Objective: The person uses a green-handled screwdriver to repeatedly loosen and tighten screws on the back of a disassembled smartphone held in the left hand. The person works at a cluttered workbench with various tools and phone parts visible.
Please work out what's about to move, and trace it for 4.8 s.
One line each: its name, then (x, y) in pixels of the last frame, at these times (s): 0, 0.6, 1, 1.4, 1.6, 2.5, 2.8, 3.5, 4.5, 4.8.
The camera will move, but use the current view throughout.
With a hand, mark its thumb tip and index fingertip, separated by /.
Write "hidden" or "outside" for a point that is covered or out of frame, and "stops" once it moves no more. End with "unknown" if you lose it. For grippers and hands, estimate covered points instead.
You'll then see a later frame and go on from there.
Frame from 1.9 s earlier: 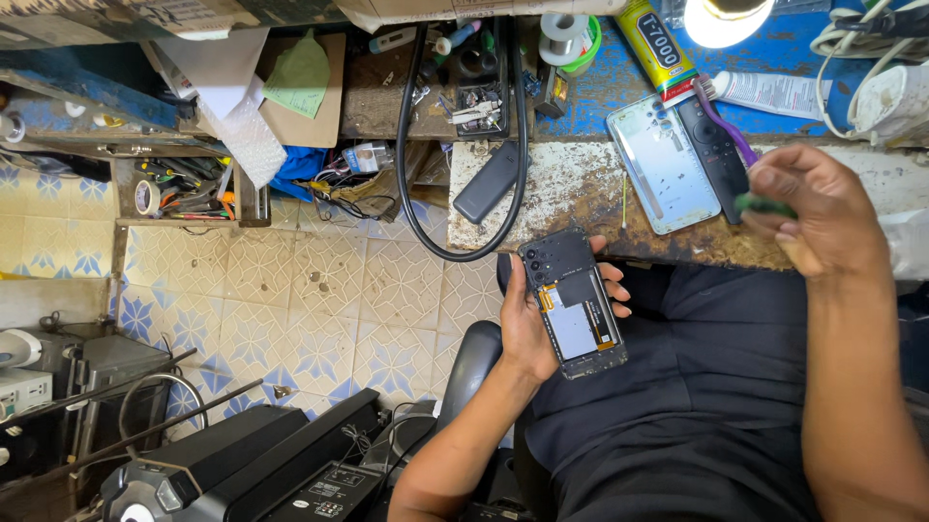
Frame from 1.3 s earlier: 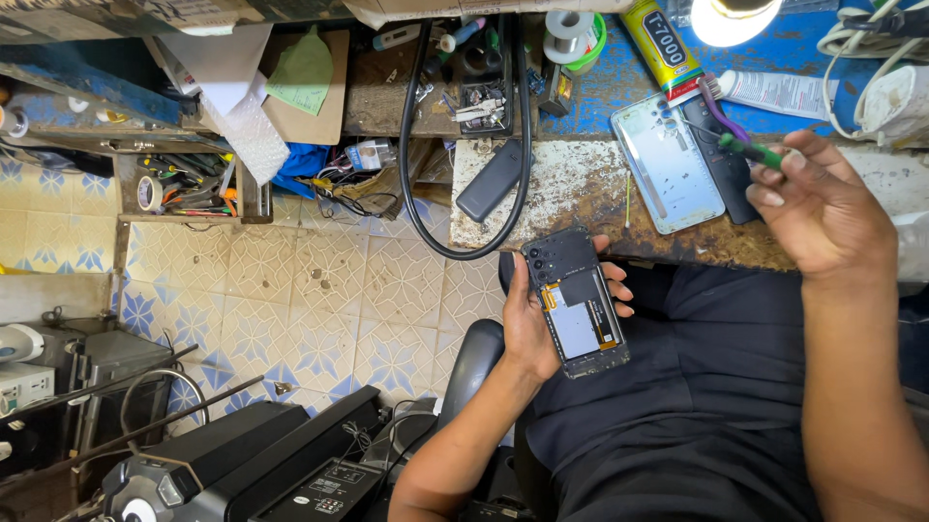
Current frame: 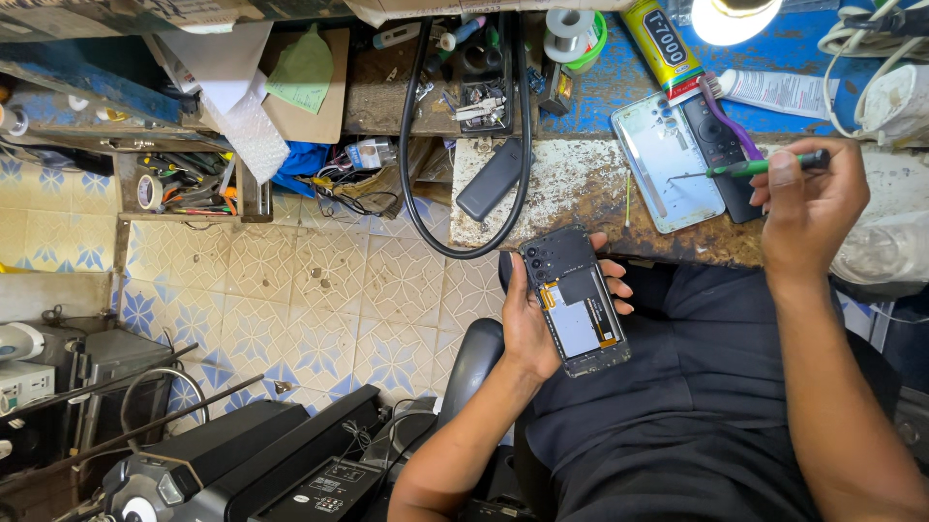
green-handled screwdriver: (750, 168) (657, 253) (626, 265) (627, 263) (633, 254) (625, 257) (629, 258) (632, 267) (635, 289) (639, 283)
left hand: (514, 253)/(603, 238) (505, 254)/(592, 234) (504, 255)/(589, 234) (507, 255)/(591, 235) (508, 253)/(596, 236) (513, 254)/(598, 238) (513, 255)/(596, 236) (519, 257)/(607, 262) (530, 261)/(587, 237) (534, 262)/(590, 238)
right hand: (782, 149)/(788, 155) (696, 246)/(708, 237) (661, 260)/(658, 256) (664, 251)/(661, 249) (672, 244)/(671, 242) (661, 247)/(657, 244) (663, 247)/(664, 245) (666, 260)/(664, 255) (635, 305)/(656, 282) (646, 302)/(664, 277)

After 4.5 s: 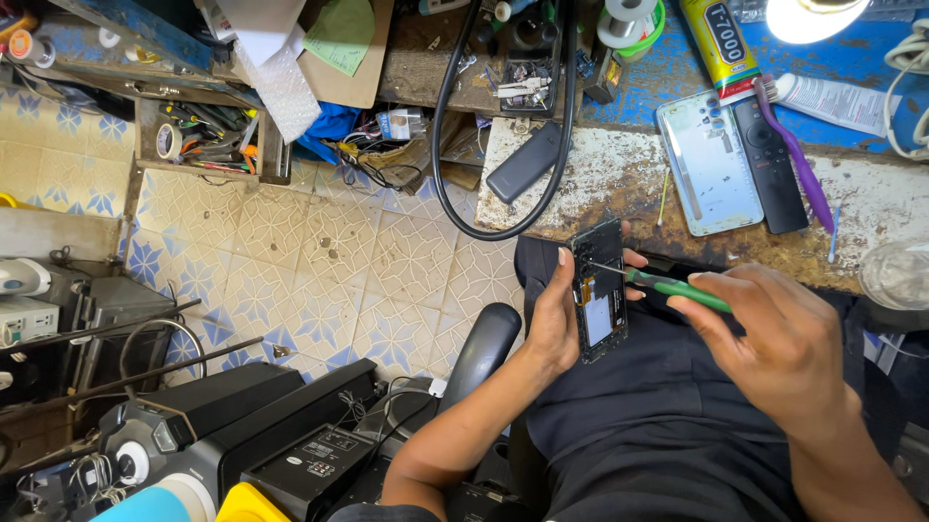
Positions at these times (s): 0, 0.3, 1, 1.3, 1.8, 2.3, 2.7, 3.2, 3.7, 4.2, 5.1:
black smartphone with exposed internals: (599, 290) (602, 290) (601, 291) (602, 291) (601, 291) (607, 294) (608, 295) (609, 296) (611, 300) stops
green-handled screwdriver: (675, 289) (679, 283) (677, 282) (680, 280) (679, 283) (683, 283) (685, 281) (678, 288) (778, 248) (800, 222) (762, 175)
left hand: (566, 249)/(625, 231) (570, 250)/(629, 232) (568, 248)/(629, 231) (570, 249)/(629, 231) (570, 249)/(628, 232) (575, 251)/(633, 237) (576, 251)/(634, 236) (574, 250)/(634, 237) (563, 248)/(641, 237) (564, 249)/(645, 237) (565, 251)/(650, 240)
right hand: (673, 304)/(699, 283) (684, 303)/(707, 279) (690, 308)/(702, 270) (692, 298)/(710, 281) (682, 293)/(706, 285) (684, 297)/(708, 274) (684, 296)/(711, 283) (681, 306)/(693, 280) (770, 259)/(793, 239) (812, 230)/(817, 222) (776, 203)/(771, 168)

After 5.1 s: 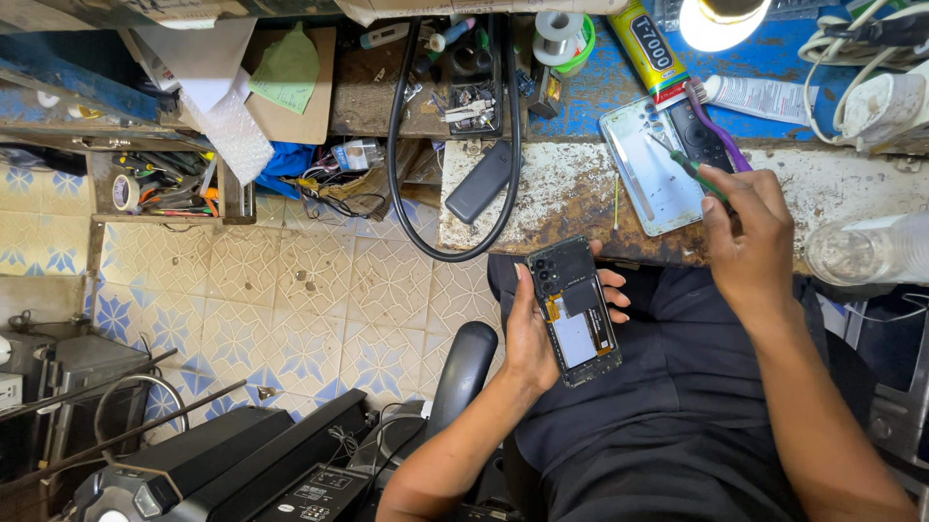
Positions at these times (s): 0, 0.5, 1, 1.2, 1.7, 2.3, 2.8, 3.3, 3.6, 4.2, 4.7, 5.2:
green-handled screwdriver: (697, 174) (691, 172) (652, 257) (630, 265) (623, 263) (622, 264) (626, 263) (628, 267) (639, 267) (646, 267) (603, 256) (610, 237)
left hand: (521, 267)/(601, 246) (520, 267)/(602, 247) (516, 264)/(603, 254) (516, 262)/(600, 249) (515, 262)/(601, 250) (515, 263)/(601, 251) (516, 263)/(602, 251) (518, 264)/(600, 251) (514, 264)/(598, 249) (513, 264)/(603, 252) (533, 267)/(615, 273) (541, 264)/(614, 270)
right hand: (713, 199)/(703, 167) (711, 196)/(702, 167) (674, 252)/(675, 238) (651, 266)/(644, 248) (647, 261)/(639, 254) (646, 261)/(640, 255) (653, 259)/(646, 255) (654, 265)/(648, 258) (669, 271)/(670, 266) (681, 268)/(684, 263) (638, 265)/(627, 253) (644, 242)/(636, 231)

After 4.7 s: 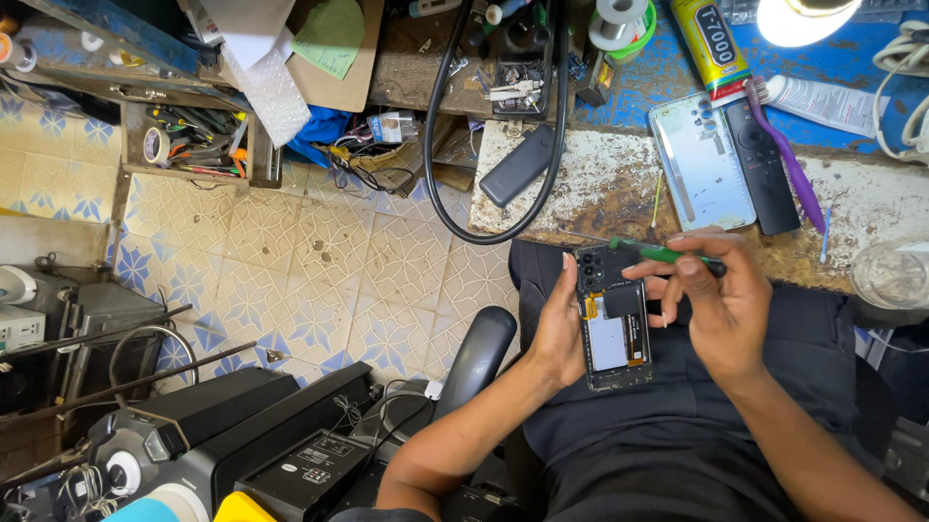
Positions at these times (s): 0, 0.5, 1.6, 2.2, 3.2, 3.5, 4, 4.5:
green-handled screwdriver: (647, 251) (655, 233) (630, 252) (630, 255) (697, 267) (688, 270) (687, 270) (688, 282)
left hand: (567, 257)/(651, 271) (577, 254)/(652, 267) (578, 257)/(647, 279) (579, 254)/(650, 271) (565, 253)/(659, 254) (563, 253)/(657, 254) (567, 253)/(656, 255) (577, 257)/(654, 278)
right hand: (685, 263)/(674, 250) (690, 241)/(682, 229) (675, 253)/(661, 242) (678, 248)/(664, 233) (739, 256)/(736, 259) (725, 263)/(721, 262) (723, 263)/(723, 263) (714, 293)/(724, 281)

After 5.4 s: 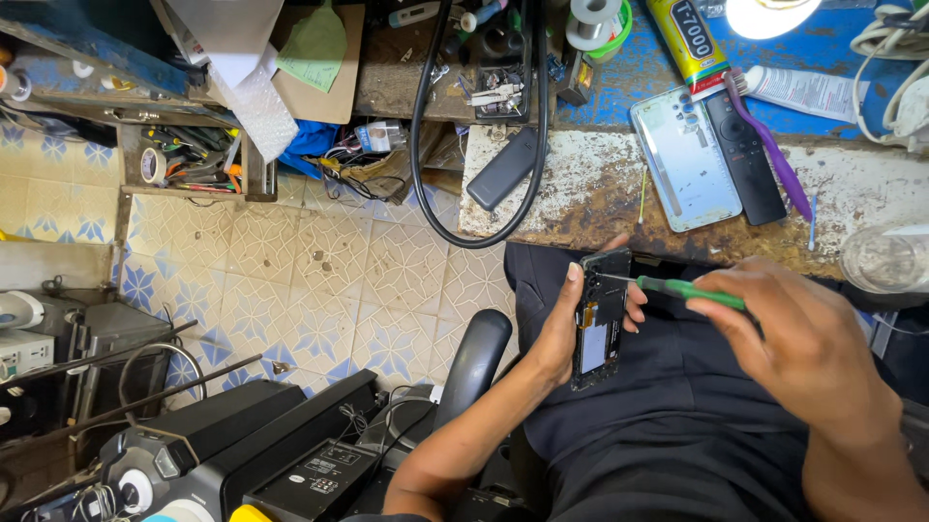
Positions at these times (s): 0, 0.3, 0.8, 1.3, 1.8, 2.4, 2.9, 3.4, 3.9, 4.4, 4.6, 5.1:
green-handled screwdriver: (682, 290) (673, 296) (672, 294) (671, 289) (667, 285) (698, 286) (791, 201) (774, 198) (765, 248) (667, 270) stops
left hand: (575, 266)/(621, 235) (572, 263)/(624, 239) (572, 260)/(625, 239) (569, 259)/(625, 239) (567, 258)/(622, 237) (573, 265)/(641, 243) (564, 257)/(633, 239) stops
right hand: (697, 317)/(706, 284) (689, 318)/(692, 297) (693, 319)/(690, 296) (685, 314)/(692, 287) (678, 301)/(693, 284) (706, 305)/(719, 280) (795, 197)/(811, 200) (781, 195)/(792, 197) (786, 254)/(799, 246) (685, 279)/(696, 268) (680, 281)/(691, 270) (676, 280)/(685, 270)

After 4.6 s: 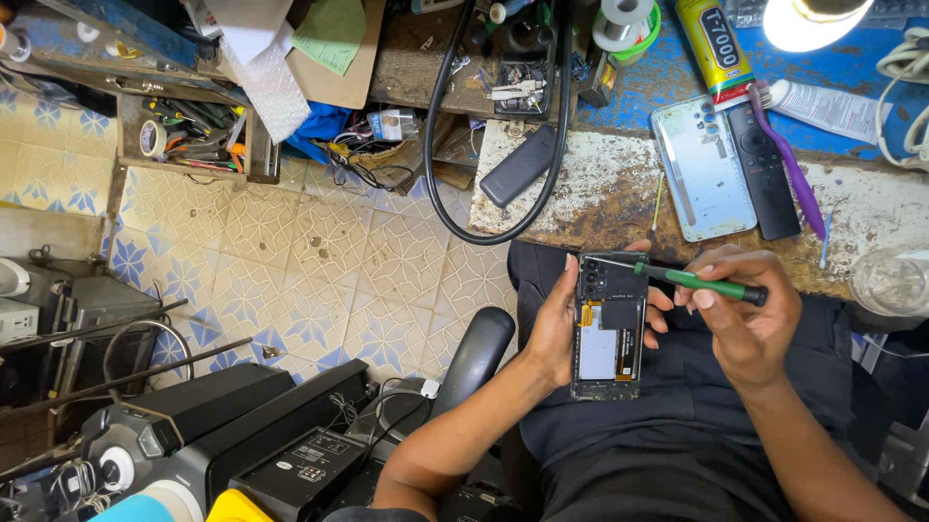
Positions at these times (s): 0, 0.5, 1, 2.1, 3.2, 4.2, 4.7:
green-handled screwdriver: (679, 277) (677, 278) (678, 278) (678, 280) (737, 261) (727, 274) (725, 275)
left hand: (572, 256)/(651, 245) (572, 256)/(651, 245) (572, 257)/(651, 246) (572, 257)/(650, 246) (540, 259)/(634, 236) (547, 259)/(640, 240) (549, 260)/(637, 240)
right hand: (697, 289)/(708, 279) (693, 288)/(702, 279) (694, 289)/(703, 280) (696, 293)/(703, 283) (758, 275)/(773, 268) (750, 288)/(757, 275) (745, 284)/(752, 277)

